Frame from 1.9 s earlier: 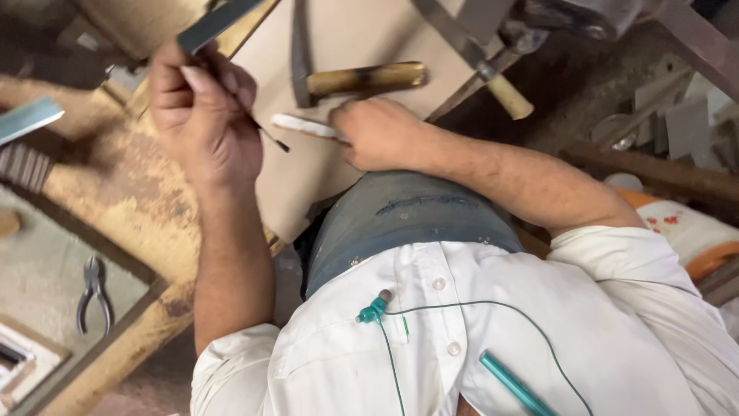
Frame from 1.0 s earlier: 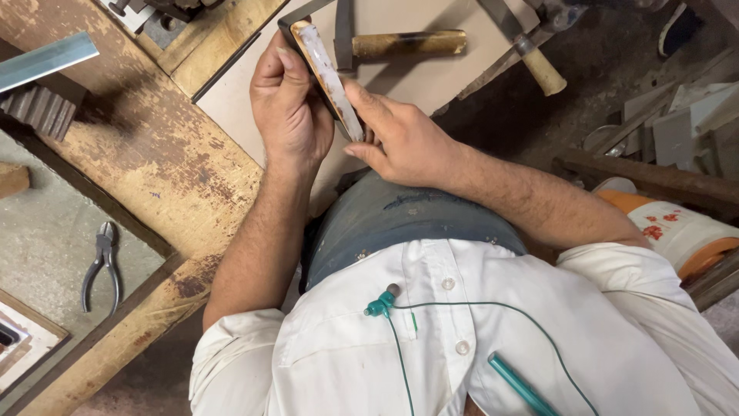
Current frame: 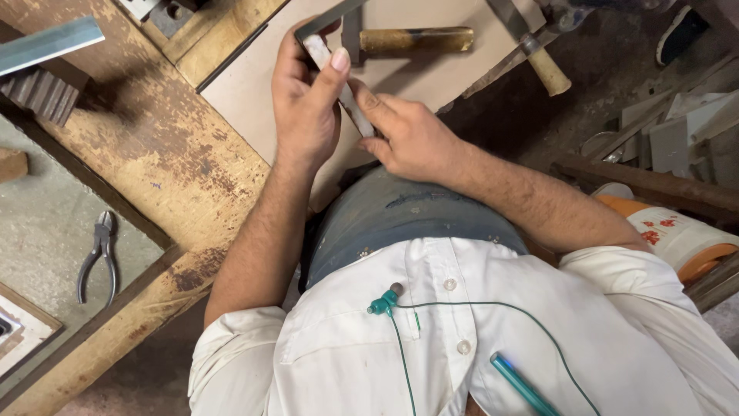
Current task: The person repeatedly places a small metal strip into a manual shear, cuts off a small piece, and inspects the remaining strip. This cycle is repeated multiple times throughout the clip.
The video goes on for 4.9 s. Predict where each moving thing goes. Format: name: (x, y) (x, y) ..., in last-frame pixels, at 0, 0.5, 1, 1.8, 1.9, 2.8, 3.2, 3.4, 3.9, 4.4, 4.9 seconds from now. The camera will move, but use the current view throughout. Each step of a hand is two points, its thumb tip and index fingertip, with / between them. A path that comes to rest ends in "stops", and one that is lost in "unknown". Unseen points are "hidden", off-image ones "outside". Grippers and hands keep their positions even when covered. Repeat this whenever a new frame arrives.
bent dark metal strip: (307, 30) (323, 35) (314, 41) (317, 51) (316, 52) (333, 57) (337, 58) (339, 59) (344, 55) (324, 63) (333, 47)
white-edged wooden block: (341, 87) (352, 89) (346, 93) (350, 100) (350, 99) hidden hidden hidden (335, 88) (361, 103) (372, 96)
wooden-handled hammer: (396, 42) (396, 42) (396, 42) (396, 42) (396, 42) (396, 77) (396, 91) (406, 95) (397, 75) (420, 48) (440, 44)
left hand: (341, 59)/(331, 26) (357, 67)/(349, 33) (346, 62)/(337, 44) (330, 69)/(302, 35) (330, 70)/(300, 34) (357, 74)/(347, 55) (356, 81)/(351, 59) (355, 83)/(351, 63) (360, 78)/(354, 65) (352, 107)/(352, 75) (327, 63)/(343, 52)
right hand: (358, 148)/(347, 76) (367, 144)/(362, 112) (367, 146)/(365, 120) (373, 148)/(370, 114) (372, 148)/(368, 116) (421, 128)/(392, 88) (436, 139)/(429, 109) (444, 140)/(435, 105) (446, 131)/(425, 75) (422, 86)/(434, 42) (387, 145)/(382, 97)

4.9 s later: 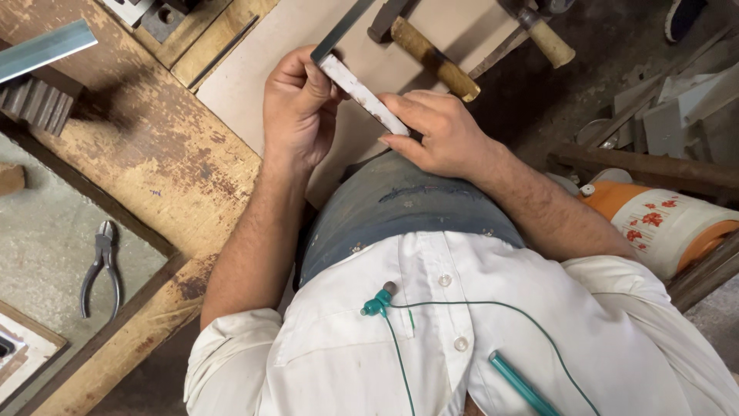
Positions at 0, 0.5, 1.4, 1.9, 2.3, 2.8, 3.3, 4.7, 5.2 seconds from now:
bent dark metal strip: (323, 50) (326, 66) (341, 101) (387, 128) outside outside outside outside outside
white-edged wooden block: (364, 96) (369, 103) (383, 97) (406, 93) stops
left hand: (318, 66)/(334, 54) (321, 80)/(325, 75) (334, 80)/(336, 84) (333, 113)/(348, 114) outside outside outside outside outside
right hand: (383, 144)/(376, 97) (397, 139)/(380, 101) (396, 111)/(396, 109) (439, 84)/(433, 78) unknown

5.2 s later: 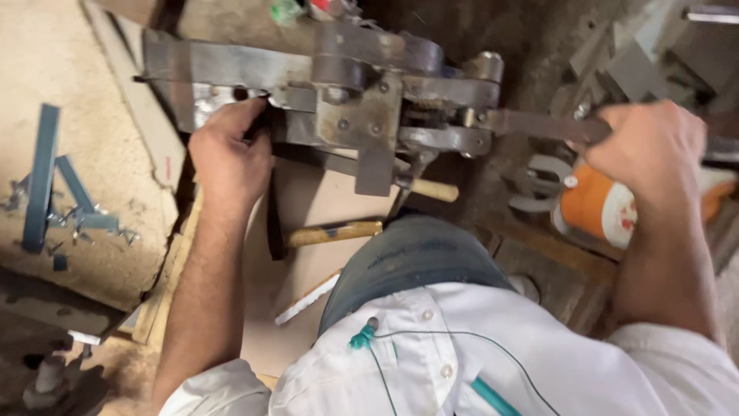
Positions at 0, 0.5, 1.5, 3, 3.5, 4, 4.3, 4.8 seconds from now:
bent dark metal strip: (256, 95) (259, 87) (275, 96) (292, 273) (294, 271) (278, 277) (283, 276) (285, 275)
white-edged wooden block: (308, 298) (308, 298) (308, 298) (325, 268) (331, 263) (312, 281) (316, 286) (318, 276)
left hand: (258, 129)/(261, 98) (261, 129)/(265, 97) (262, 115)/(276, 105) (300, 286)/(289, 284) (305, 284)/(293, 280) (302, 289)/(278, 277) (306, 287)/(281, 275) (298, 293)/(283, 276)
right hand: (577, 147)/(598, 132) (585, 147)/(610, 130) (580, 146)/(602, 140) (371, 258)/(334, 241) (352, 247)/(344, 242) (357, 267)/(331, 265) (362, 275)/(339, 268) (357, 257)/(342, 255)

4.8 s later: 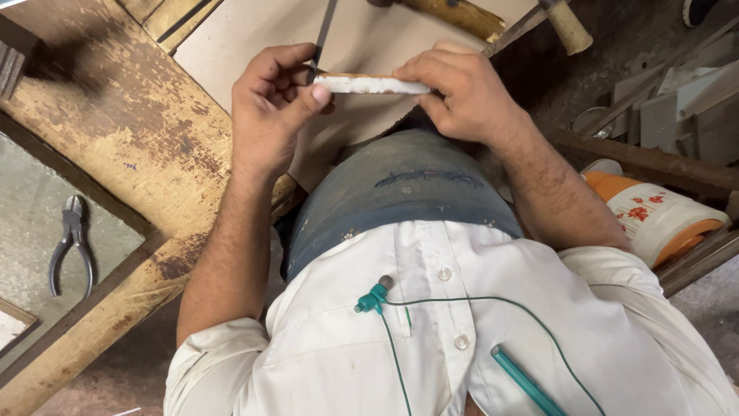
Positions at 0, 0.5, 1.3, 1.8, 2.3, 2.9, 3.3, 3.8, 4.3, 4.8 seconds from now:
bent dark metal strip: (319, 52) (350, 58) (260, 86) (259, 91) (243, 89) (379, 105) outside outside outside outside
white-edged wooden block: (372, 84) (399, 78) (433, 123) (417, 116) (369, 69) (378, 42) (288, 53) stops
left hand: (324, 88)/(312, 52) (349, 95)/(349, 63) (369, 175)/(400, 153) (370, 161)/(390, 152) (340, 114)/(352, 112) (334, 113)/(357, 104) outside outside outside outside
right hand: (412, 97)/(401, 79) (389, 92)/(414, 62) (430, 145)/(440, 97) (416, 128)/(419, 90) (372, 70)/(370, 66) (392, 57)/(388, 48) unknown

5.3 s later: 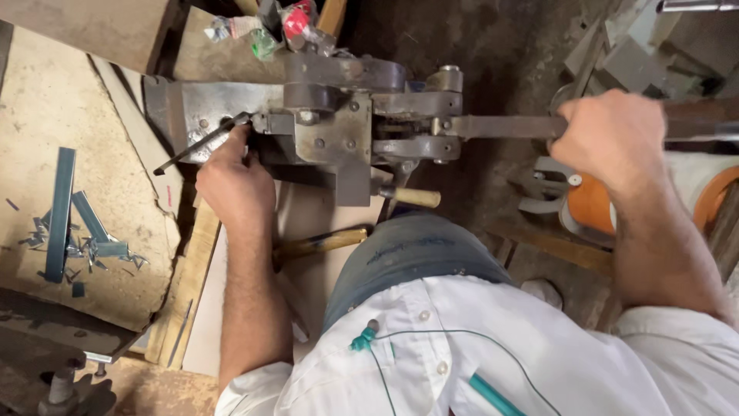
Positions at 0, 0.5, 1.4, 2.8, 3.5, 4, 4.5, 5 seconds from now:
bent dark metal strip: (233, 122) (241, 131) (323, 292) (303, 284) (302, 302) (294, 291) (287, 286) (275, 294)
white-edged wooden block: (298, 329) (298, 329) (298, 329) (298, 329) (298, 329) (296, 292) stops
steel lever handle of the shear: (548, 127) (551, 130) (494, 96) stops
left hand: (255, 152)/(246, 124) (255, 156)/(252, 126) (309, 316)/(319, 310) (326, 307)/(295, 295) (313, 304)/(278, 296) (313, 299)/(288, 294) (300, 298)/(281, 288) (284, 308)/(270, 292)
right hand: (570, 144)/(568, 128) (558, 147)/(558, 133) (405, 213)/(408, 204) unknown

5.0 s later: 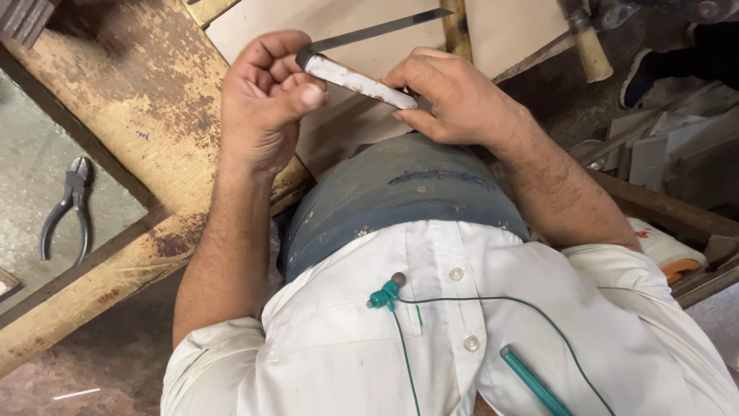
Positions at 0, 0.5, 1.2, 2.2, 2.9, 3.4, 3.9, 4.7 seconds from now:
bent dark metal strip: (312, 50) (309, 46) (312, 29) outside outside outside outside outside
white-edged wooden block: (359, 82) (361, 86) (359, 74) (366, 61) (316, 54) stops
steel lever handle of the shear: outside outside outside outside outside outside outside (737, 148)
left hand: (313, 79)/(303, 40) (288, 50)/(298, 52) (295, 39)/(307, 42) outside/(293, 4) unknown
right hand: (400, 117)/(388, 85) (381, 116)/(382, 86) (378, 116)/(373, 81) (398, 86)/(389, 65) (715, 108)/outside outside outside (733, 182)/outside

